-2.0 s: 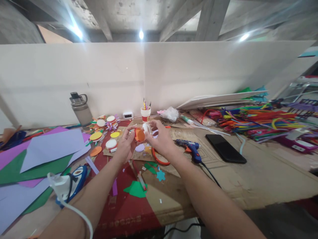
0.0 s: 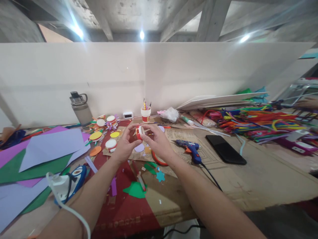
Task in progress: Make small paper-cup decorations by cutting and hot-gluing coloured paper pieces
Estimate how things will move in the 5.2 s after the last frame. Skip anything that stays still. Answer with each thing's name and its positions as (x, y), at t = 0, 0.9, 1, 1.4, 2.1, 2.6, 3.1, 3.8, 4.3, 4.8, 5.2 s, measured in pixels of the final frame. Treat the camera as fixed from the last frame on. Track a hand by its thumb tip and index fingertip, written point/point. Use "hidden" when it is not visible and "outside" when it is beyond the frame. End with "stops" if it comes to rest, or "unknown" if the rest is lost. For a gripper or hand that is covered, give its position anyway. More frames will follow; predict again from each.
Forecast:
white round paper-cup base: (141, 132) (134, 128) (133, 127) (136, 129) (138, 130) (138, 131) (136, 130) (133, 129) (135, 130) (136, 130) (138, 133)
left hand: (142, 140)/(138, 125) (127, 128)/(137, 126) (126, 128)/(137, 126) (129, 129)/(139, 125) (139, 139)/(134, 123) (139, 139)/(135, 123) (136, 137)/(134, 123) (127, 129)/(134, 122) (129, 130)/(135, 123) (130, 131)/(136, 124) (132, 133)/(136, 126)
right hand: (141, 135)/(140, 128) (147, 129)/(143, 125) (146, 129)/(143, 126) (145, 133)/(140, 126) (143, 136)/(140, 137) (143, 137)/(138, 140) (144, 136)/(138, 137) (146, 133)/(141, 129) (144, 137)/(138, 132) (144, 138)/(139, 135) (140, 141)/(135, 128)

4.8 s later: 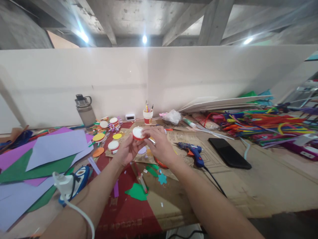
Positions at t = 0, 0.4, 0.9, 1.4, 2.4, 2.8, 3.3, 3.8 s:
red paper-cup section with orange inside: (138, 135) (139, 137) (137, 136) (137, 136) (134, 137) (133, 139) (137, 142) (138, 143)
white round paper-cup base: (139, 132) (140, 134) (140, 135) (140, 135) (134, 133) (132, 137) (137, 138) (138, 140)
left hand: (133, 132)/(138, 126) (135, 134)/(139, 128) (137, 138)/(139, 128) (139, 143)/(138, 127) (129, 134)/(137, 128) (128, 137)/(135, 132) (134, 138)/(138, 132) (134, 139)/(139, 134)
right hand: (146, 140)/(142, 136) (143, 142)/(138, 130) (145, 142)/(137, 132) (141, 143)/(138, 132) (144, 136)/(146, 130) (143, 141)/(143, 132) (143, 142)/(142, 135) (143, 143)/(142, 137)

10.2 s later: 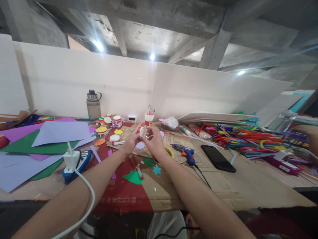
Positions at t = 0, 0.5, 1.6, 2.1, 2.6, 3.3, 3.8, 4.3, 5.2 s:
red paper-cup section with orange inside: (142, 131) (144, 131) (138, 135) (138, 137) stops
white round paper-cup base: (143, 131) (146, 131) (144, 131) (141, 135) (141, 137) stops
left hand: (141, 134)/(143, 121) (142, 132)/(144, 121) (135, 124)/(142, 134) (138, 126)/(142, 137) (137, 128)/(142, 139) (138, 128)/(142, 139) (138, 128)/(142, 136) (137, 127)/(143, 135) (135, 127)/(141, 136)
right hand: (141, 137)/(145, 128) (143, 134)/(147, 130) (144, 136)/(145, 127) (144, 141)/(141, 131) (145, 143)/(141, 132) (145, 143)/(140, 132) (144, 143)/(138, 131) stops

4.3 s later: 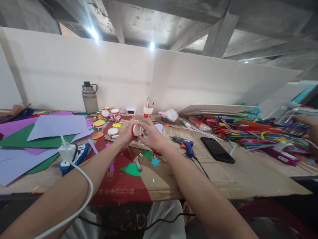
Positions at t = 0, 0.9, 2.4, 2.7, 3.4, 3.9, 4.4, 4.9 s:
red paper-cup section with orange inside: (135, 131) (135, 131) (136, 123) (138, 122) (139, 124) (139, 124) (138, 129) (138, 131)
white round paper-cup base: (137, 130) (137, 131) (136, 124) (138, 123) (139, 123) (140, 123) (138, 127) (138, 129)
left hand: (134, 119)/(141, 127) (133, 120)/(138, 129) (132, 118)/(137, 119) (133, 119)/(136, 119) (140, 123)/(141, 121) (140, 123)/(141, 121) (137, 125)/(137, 126) (137, 126)/(137, 127)
right hand: (141, 135)/(135, 124) (139, 136)/(135, 126) (142, 129)/(140, 120) (144, 126)/(143, 121) (144, 125)/(144, 125) (143, 124)/(143, 124) (143, 124)/(143, 127) (142, 128)/(142, 127)

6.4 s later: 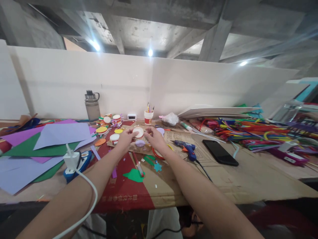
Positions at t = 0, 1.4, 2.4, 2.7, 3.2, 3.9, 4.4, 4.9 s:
right hand: (144, 133)/(144, 131) (145, 138)/(143, 138) (143, 136)/(142, 134) (144, 136)/(141, 136) (142, 138)/(142, 139) (144, 138)/(144, 139) (144, 137)/(145, 135) (143, 141)/(142, 130)

